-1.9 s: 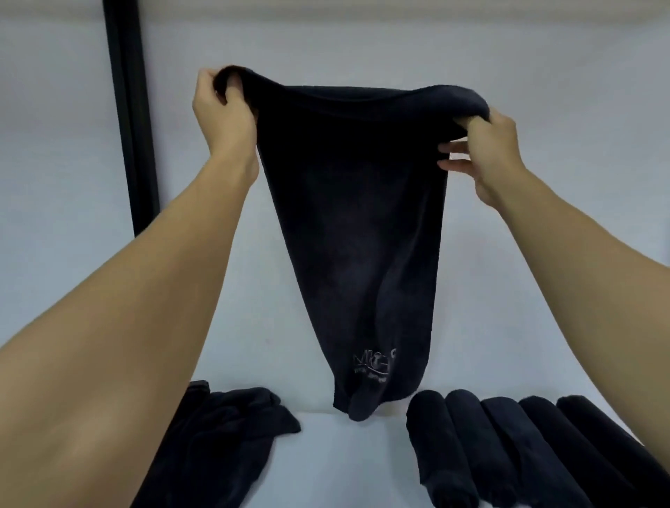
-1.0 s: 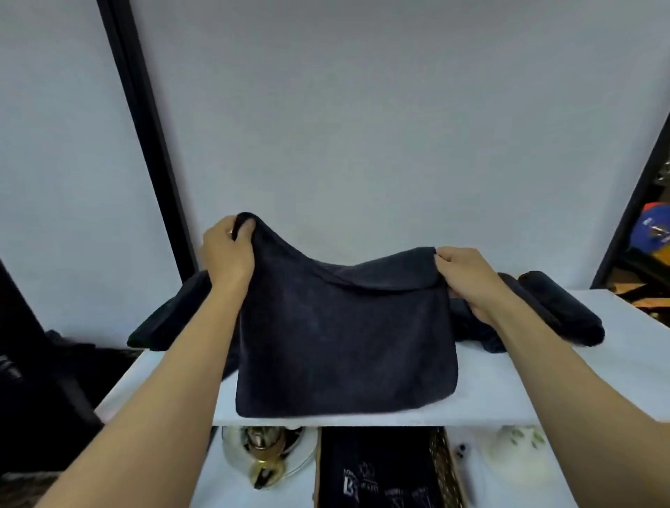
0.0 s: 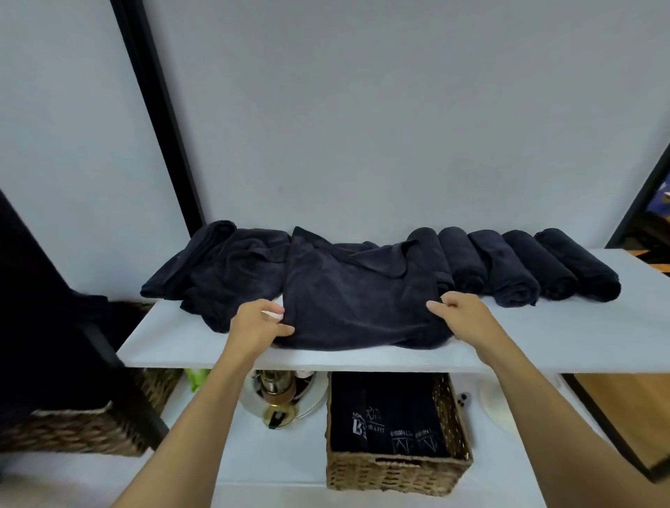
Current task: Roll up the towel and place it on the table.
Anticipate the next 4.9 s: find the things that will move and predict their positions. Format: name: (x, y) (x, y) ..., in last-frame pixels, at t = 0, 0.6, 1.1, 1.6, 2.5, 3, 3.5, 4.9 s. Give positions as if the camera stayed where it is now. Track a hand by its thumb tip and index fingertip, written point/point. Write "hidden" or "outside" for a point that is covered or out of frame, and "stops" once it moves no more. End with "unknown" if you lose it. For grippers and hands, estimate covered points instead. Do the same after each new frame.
dark navy towel with logo: (361, 295) (366, 203) (363, 180) (369, 128) (355, 142) (352, 301) (349, 281) (354, 320)
left hand: (293, 333)/(282, 320) (252, 133)/(251, 134) (252, 55)/(252, 36) (268, 58)/(262, 24) (247, 83)/(248, 80) (257, 270)/(262, 266) (348, 303)/(344, 278) (334, 265)/(318, 249)
right hand: (429, 306)/(456, 313) (488, 136)/(488, 141) (485, 41)/(477, 25) (490, 31)/(498, 7) (478, 82)/(480, 76) (445, 261)/(443, 261) (352, 301)/(351, 282) (386, 328)/(397, 308)

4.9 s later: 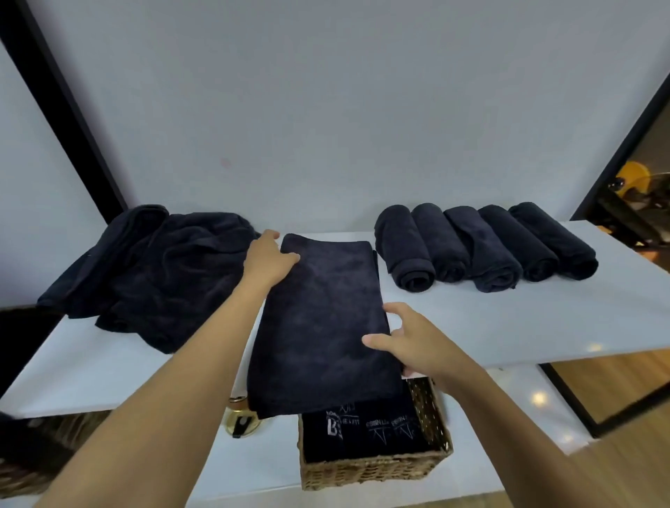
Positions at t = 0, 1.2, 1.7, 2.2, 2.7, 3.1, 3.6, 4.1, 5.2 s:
dark navy towel with logo: (325, 323) (345, 345) (343, 339) (336, 337) (335, 336) (348, 352) (349, 359) (356, 369) (346, 350)
left hand: (297, 257)/(276, 236) (290, 402)/(307, 387) (289, 342)/(279, 371) (275, 362)/(277, 370) (298, 352)/(292, 345) (300, 425)/(306, 392) (310, 375)/(320, 373) (317, 386)/(324, 379) (322, 408)/(332, 384)
right hand: (363, 335)/(374, 307) (423, 371)/(409, 363) (405, 337)/(413, 324) (392, 373)/(396, 363) (378, 345)/(390, 349) (411, 403)/(430, 408) (411, 384)/(428, 388) (404, 424)/(399, 390) (383, 375)/(375, 368)

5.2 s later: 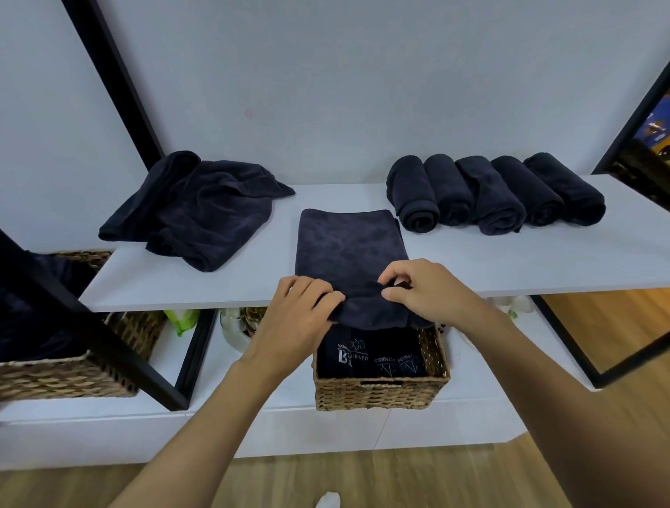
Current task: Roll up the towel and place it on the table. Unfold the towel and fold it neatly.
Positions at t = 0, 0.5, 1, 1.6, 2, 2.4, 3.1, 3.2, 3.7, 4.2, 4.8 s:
dark navy towel with logo: (352, 268) (351, 259) (353, 248) (356, 227) (346, 216) (346, 203) (343, 183) (347, 179) (374, 147) (372, 155) (302, 151)
dark navy towel with logo: (218, 213) (218, 213) (218, 213) (218, 213) (218, 213) (218, 213) (218, 213) (218, 213) (218, 213) (218, 213) (225, 197)
left hand: (331, 316)/(338, 295) (326, 268)/(333, 262) (343, 275)/(326, 256) (341, 250)/(335, 233) (337, 232)/(322, 244) (343, 246)/(335, 219) (330, 198)/(300, 189) (341, 211)/(319, 201) (379, 178)/(364, 174) (376, 196)/(367, 208) (190, 236)/(166, 209)
right hand: (383, 289)/(377, 284) (376, 276)/(370, 268) (373, 248)/(380, 249) (378, 260)/(374, 247) (375, 230)/(374, 223) (369, 240)/(371, 224) (365, 224)/(365, 203) (360, 217)/(366, 202) (382, 170)/(387, 173) (386, 189)/(387, 186) (192, 247)/(207, 231)

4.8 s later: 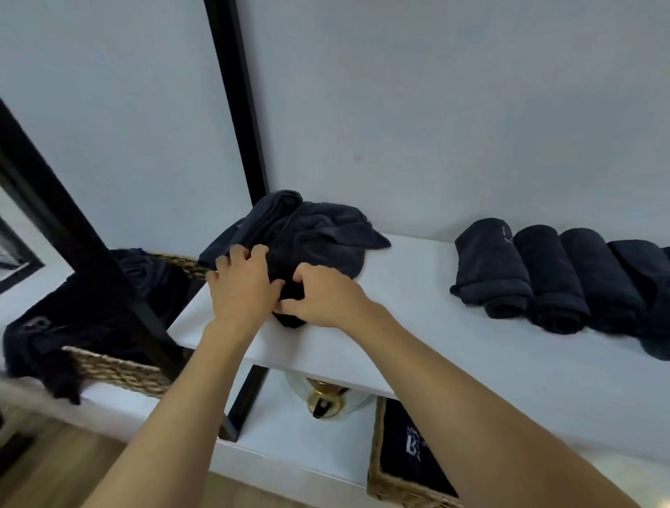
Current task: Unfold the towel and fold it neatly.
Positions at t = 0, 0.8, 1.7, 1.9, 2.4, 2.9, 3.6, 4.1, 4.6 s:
dark navy towel with logo: (319, 246) (344, 205) (494, 243) (482, 250) (498, 265) (477, 233) (431, 172) outside (445, 254)
left hand: (278, 284)/(261, 252) (343, 122)/(339, 108) (486, 61)/(465, 44) (399, 77)/(383, 68) (476, 181)/(474, 190) (530, 72)/(513, 39) outside outside (434, 173)/(392, 187)
right hand: (279, 302)/(295, 283) (375, 105)/(346, 106) outside/(653, 100) outside/(633, 84) (644, 23)/(639, 48) (570, 12)/(559, 12) outside outside (616, 170)/(584, 201)

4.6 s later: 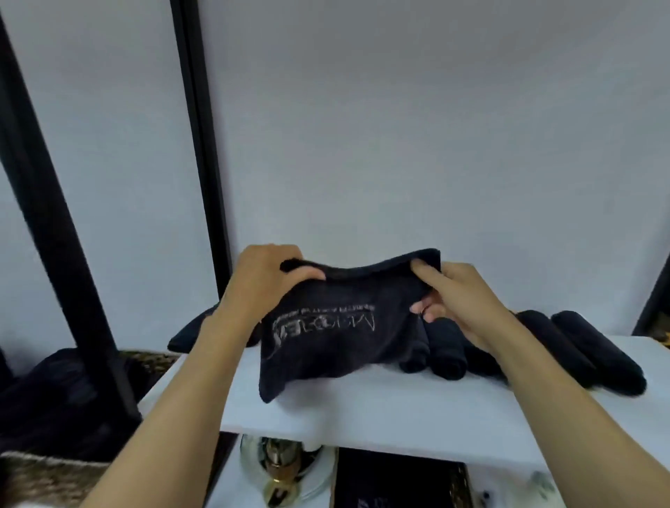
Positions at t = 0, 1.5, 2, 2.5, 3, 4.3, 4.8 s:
dark navy towel with logo: (345, 319) (323, 343) (304, 368) (304, 387) (312, 388) (323, 371) (313, 365)
left hand: (326, 273)/(307, 281) (263, 348)/(265, 338) (237, 400)/(219, 410) (234, 395)/(222, 418) (272, 337)/(265, 324) (293, 316)/(292, 306) (236, 393)/(233, 389)
right hand: (411, 269)/(404, 284) (392, 352)/(394, 356) (359, 398)/(366, 396) (383, 393)/(384, 402) (378, 367)/(378, 364) (365, 327)/(360, 321) (377, 404)/(391, 401)

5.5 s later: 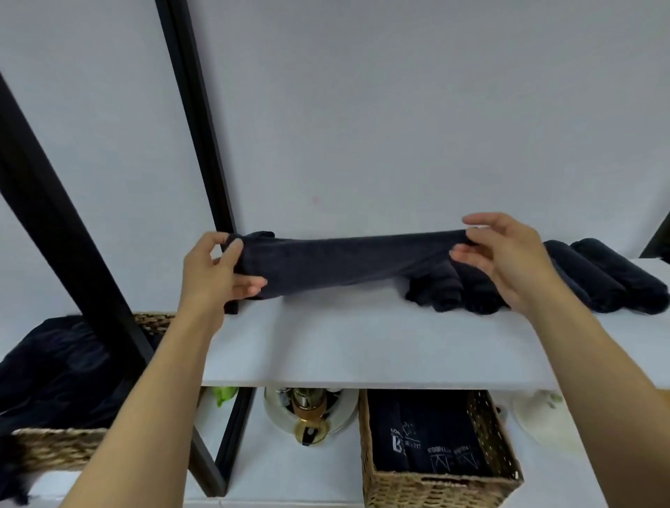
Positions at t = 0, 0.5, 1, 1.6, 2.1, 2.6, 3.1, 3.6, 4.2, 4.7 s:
dark navy towel with logo: (345, 262) (365, 207) (365, 202) (366, 183) (341, 186) (339, 174) (338, 132) (343, 340) (339, 341) (330, 342)
left hand: (237, 242)/(237, 244) (244, 66)/(246, 66) (245, 68)/(241, 69) (255, 73)/(248, 48) (247, 57)/(234, 26) (224, 71)/(222, 58) (223, 35)/(224, 26) (231, 297)/(240, 288) (260, 299)/(257, 293) (289, 352)/(277, 322)
right hand: (470, 233)/(464, 224) (523, 45)/(525, 23) (518, 53)/(521, 27) (521, 52)/(525, 18) (460, 77)/(462, 52) (464, 51)/(462, 40) (475, 24)/(471, 23) (465, 312)/(465, 304) (407, 291)/(409, 282) (373, 333)/(379, 312)

